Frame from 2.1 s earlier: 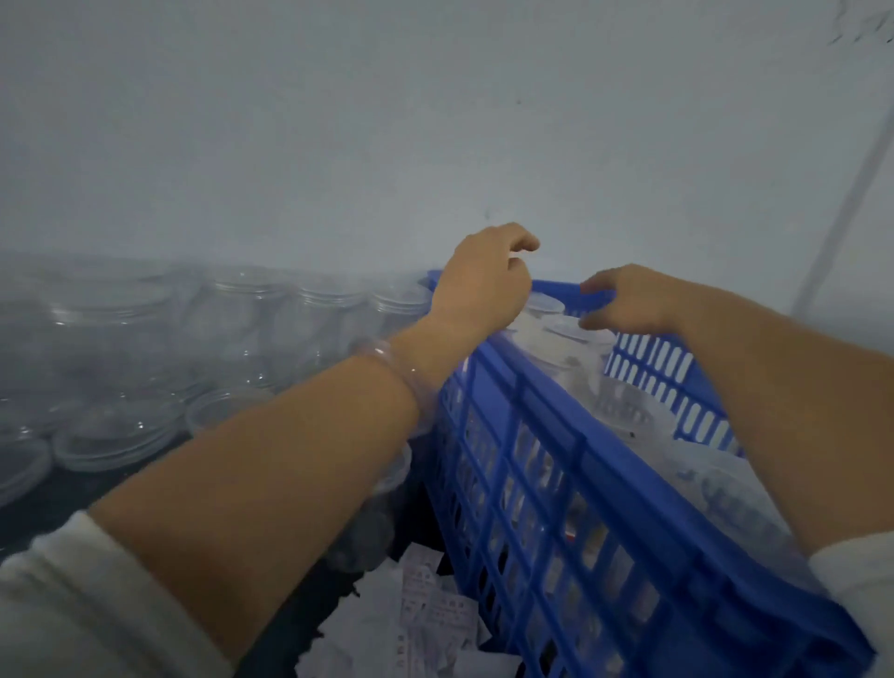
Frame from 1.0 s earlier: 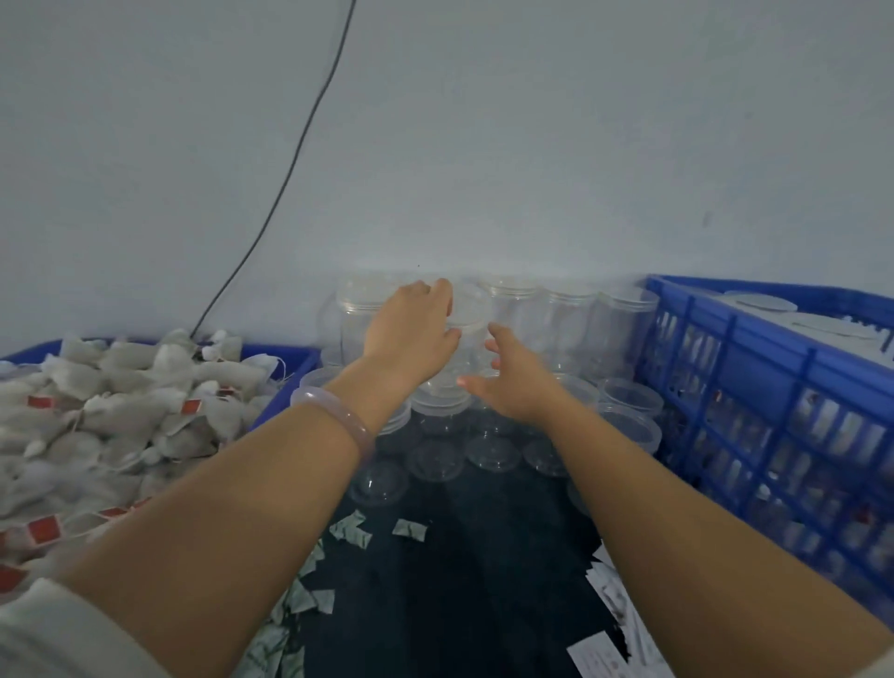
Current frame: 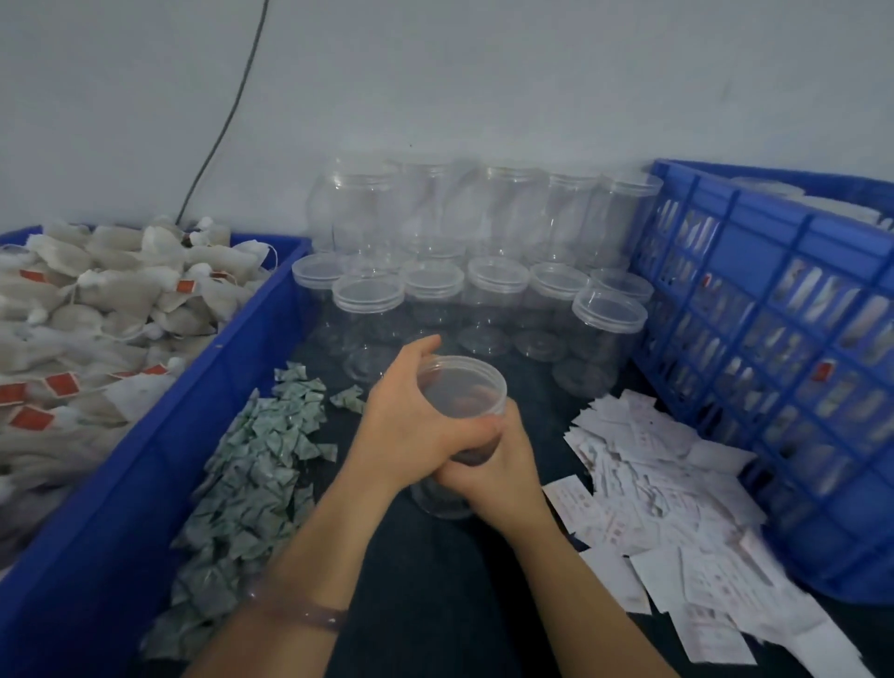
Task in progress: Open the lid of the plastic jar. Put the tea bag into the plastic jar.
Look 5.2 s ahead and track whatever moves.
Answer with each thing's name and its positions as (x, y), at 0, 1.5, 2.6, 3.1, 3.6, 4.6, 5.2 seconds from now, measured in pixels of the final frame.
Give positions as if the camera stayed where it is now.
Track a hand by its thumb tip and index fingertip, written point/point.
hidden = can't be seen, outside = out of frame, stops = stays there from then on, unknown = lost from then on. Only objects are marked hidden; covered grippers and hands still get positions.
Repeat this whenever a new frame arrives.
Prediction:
clear plastic jar: (454, 447) (437, 464) (440, 461) (371, 454) (308, 471) stops
clear round jar lid: (460, 387) (432, 415) hidden (348, 432) stops
left hand: (497, 424)/(442, 329) (489, 462)/(387, 354) (353, 400)/(344, 351) (96, 342)/(116, 327) (179, 390)/(169, 398) (116, 393)/(136, 346) (121, 327)/(138, 328)
right hand: (424, 464)/(460, 395) (394, 503)/(443, 400) (401, 521)/(441, 406) (327, 528)/(380, 395) (232, 565)/(319, 411) (231, 553)/(313, 415) (228, 552)/(314, 416)

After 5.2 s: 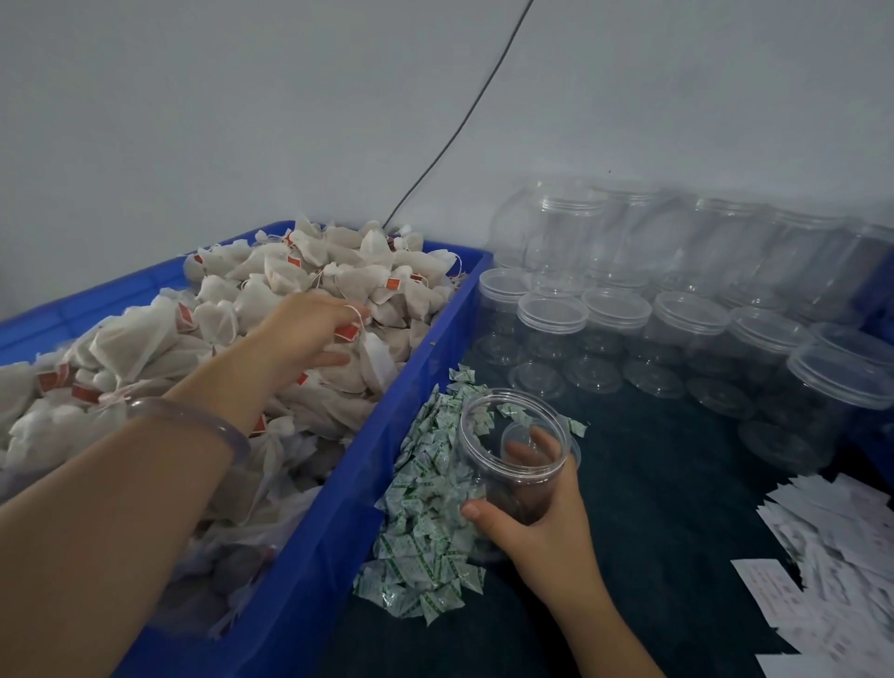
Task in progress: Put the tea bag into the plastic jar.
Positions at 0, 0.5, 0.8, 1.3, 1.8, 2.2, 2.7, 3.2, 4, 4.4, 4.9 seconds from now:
white tea bag with red tag: (374, 361) (484, 316) (506, 462) (502, 483) (502, 493) stops
white tea bag with red tag: hidden hidden hidden hidden (372, 366) (432, 296) (512, 469) (515, 476) stops
white tea bag with red tag: hidden hidden hidden hidden hidden hidden hidden (330, 387) (351, 362) (339, 402) (372, 337)
left hand: (362, 315)/(373, 317) (414, 238)/(415, 251) (543, 393)/(541, 419) (538, 386)/(545, 393) (365, 371)/(361, 359) (432, 275)/(439, 235) (537, 421)/(544, 415) (326, 355)/(326, 331) (330, 257)/(335, 233) (376, 342)/(356, 325) (362, 305)/(365, 310)

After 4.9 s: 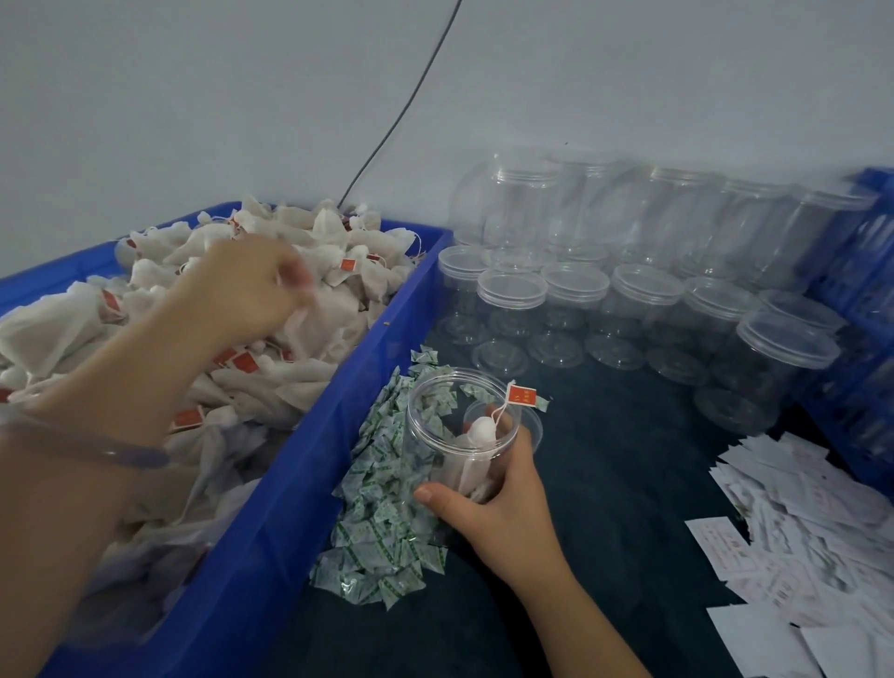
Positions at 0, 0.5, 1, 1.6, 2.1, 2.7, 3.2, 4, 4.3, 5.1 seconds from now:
clear plastic jar: (458, 450) (467, 457) (469, 456) (463, 450) (461, 449) (467, 453) (461, 450) (461, 451) (459, 450) (587, 413)
white tea bag with red tag: (476, 452) (483, 473) (481, 472) (480, 470) (480, 469) (482, 473) (479, 474) (479, 474) (477, 476) hidden
white tea bag with red tag: (321, 319) (485, 435) (478, 438) (471, 433) (471, 432) (483, 440) (473, 428) (473, 428) (472, 428) hidden
white tea bag with red tag: hidden hidden hidden (322, 354) (314, 359) (457, 414) (432, 454) (432, 453) (431, 453) (544, 410)
white tea bag with red tag: hidden hidden hidden hidden hidden hidden hidden (325, 340) (455, 324) (597, 408)
left hand: (309, 285)/(312, 291) (487, 405)/(491, 415) (479, 381)/(488, 423) (311, 358)/(302, 357) (281, 347)/(283, 337) (480, 413)/(488, 402) (312, 404)/(319, 378) (328, 318)/(334, 324) (467, 292)/(467, 296) (494, 360)/(494, 362)
right hand: (410, 498)/(463, 415) (413, 498)/(465, 414) (416, 502)/(469, 408) (414, 502)/(471, 404) (414, 501)/(471, 403) (413, 502)/(471, 406) (410, 505)/(470, 404) (413, 504)/(471, 404) (413, 502)/(470, 404) (533, 436)/(598, 377)

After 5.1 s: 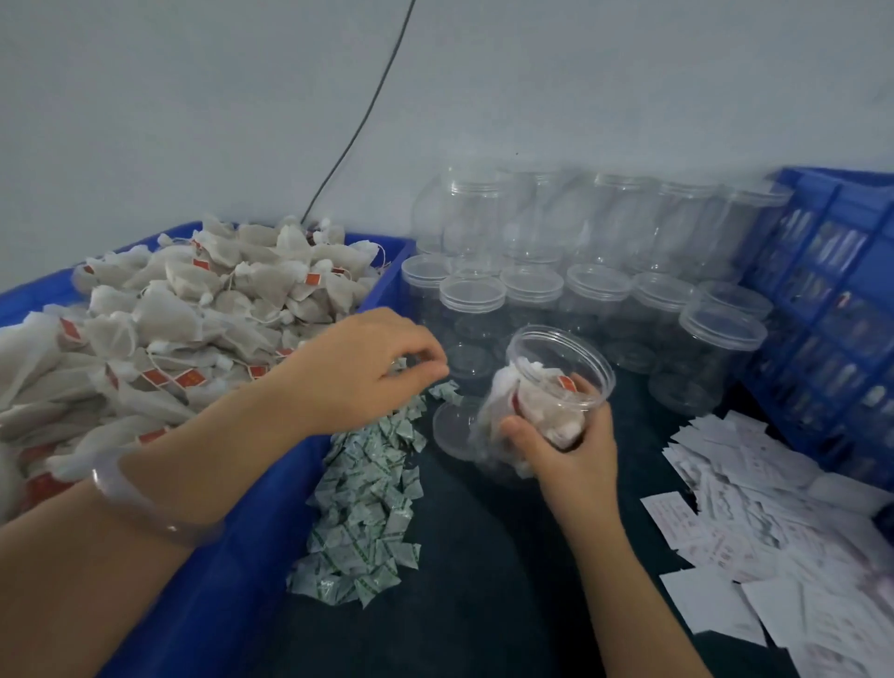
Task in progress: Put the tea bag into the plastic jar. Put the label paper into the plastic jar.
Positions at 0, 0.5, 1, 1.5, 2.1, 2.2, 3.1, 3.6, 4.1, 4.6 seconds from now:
clear plastic jar: (542, 405) (569, 456) stops
white tea bag with red tag: (503, 405) (533, 457) (534, 454) hidden hidden hidden hidden hidden hidden hidden
white tea bag with red tag: (550, 400) (572, 452) (574, 449) (575, 441) (572, 442) (571, 442) (573, 443) (574, 445) (573, 443) hidden
small green desiccant packet: hidden (456, 400) (534, 353) (573, 423) (556, 422) (557, 423) (557, 423) (558, 424) (558, 422) hidden
white label paper with red print: (672, 519) (672, 519) (672, 519) (672, 519) hidden hidden hidden (672, 510) (684, 460) (565, 438)
left hand: (450, 361)/(452, 364) (426, 409)/(426, 407) (528, 355)/(536, 328) (595, 403)/(555, 351) (588, 465)/(550, 392) (588, 466)/(551, 391) (594, 474)/(552, 393) (595, 474)/(554, 392) (594, 476)/(554, 393) (583, 458)/(549, 388)
right hand: (493, 430)/(552, 372) (530, 508)/(581, 423) (530, 510)/(576, 424) (553, 468)/(565, 420) (649, 496)/(645, 459) (642, 494)/(644, 462) (655, 504)/(651, 470) (659, 503)/(671, 472) (657, 440)/(659, 421) (616, 405)/(568, 411)

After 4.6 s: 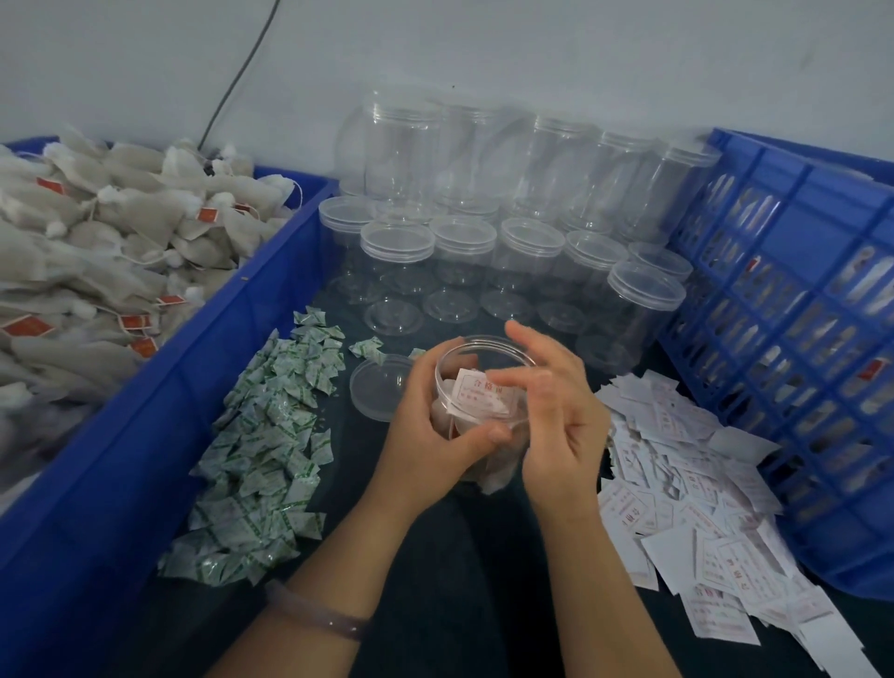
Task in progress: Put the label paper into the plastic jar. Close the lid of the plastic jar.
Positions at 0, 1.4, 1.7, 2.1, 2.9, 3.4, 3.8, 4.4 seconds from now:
clear round jar lid: (383, 387) (489, 367) (486, 368) (487, 366) (487, 366) (484, 369) (480, 368) (478, 375)
left hand: (500, 417)/(471, 344) (437, 341)/(414, 396) (433, 350)/(448, 324) (506, 422)/(460, 326) (497, 419)/(457, 329) (493, 422)/(461, 338) (465, 371)/(439, 311) (492, 421)/(456, 335)
right hand: (535, 360)/(488, 368) (550, 377)/(485, 391) (566, 357)/(525, 331) (531, 373)/(526, 331) (512, 379)/(522, 324) (508, 385)/(513, 336) (503, 382)/(519, 325) (500, 395)/(519, 328)

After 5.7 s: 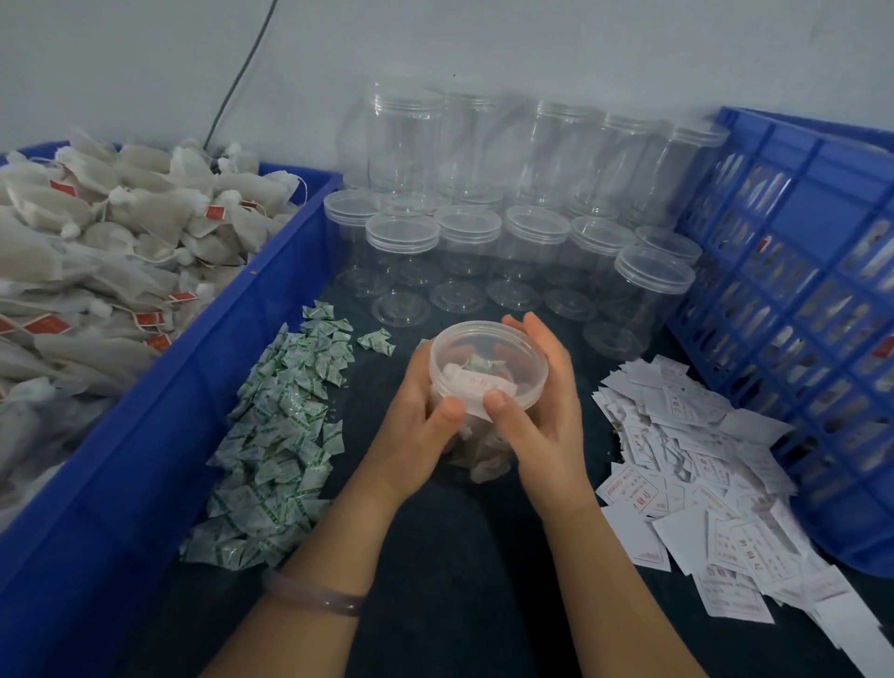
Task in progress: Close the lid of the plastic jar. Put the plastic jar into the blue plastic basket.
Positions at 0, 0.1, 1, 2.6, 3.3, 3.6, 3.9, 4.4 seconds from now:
clear plastic jar: (482, 411) (483, 412) (495, 413) outside outside outside outside outside
clear round jar lid: (487, 363) (490, 364) (504, 364) outside outside outside outside outside
left hand: (489, 385)/(474, 344) (505, 437)/(475, 343) (534, 437)/(489, 350) outside outside outside outside (780, 204)/(789, 167)
right hand: (484, 389)/(521, 316) (483, 392)/(516, 322) (456, 409)/(509, 332) outside outside outside outside outside

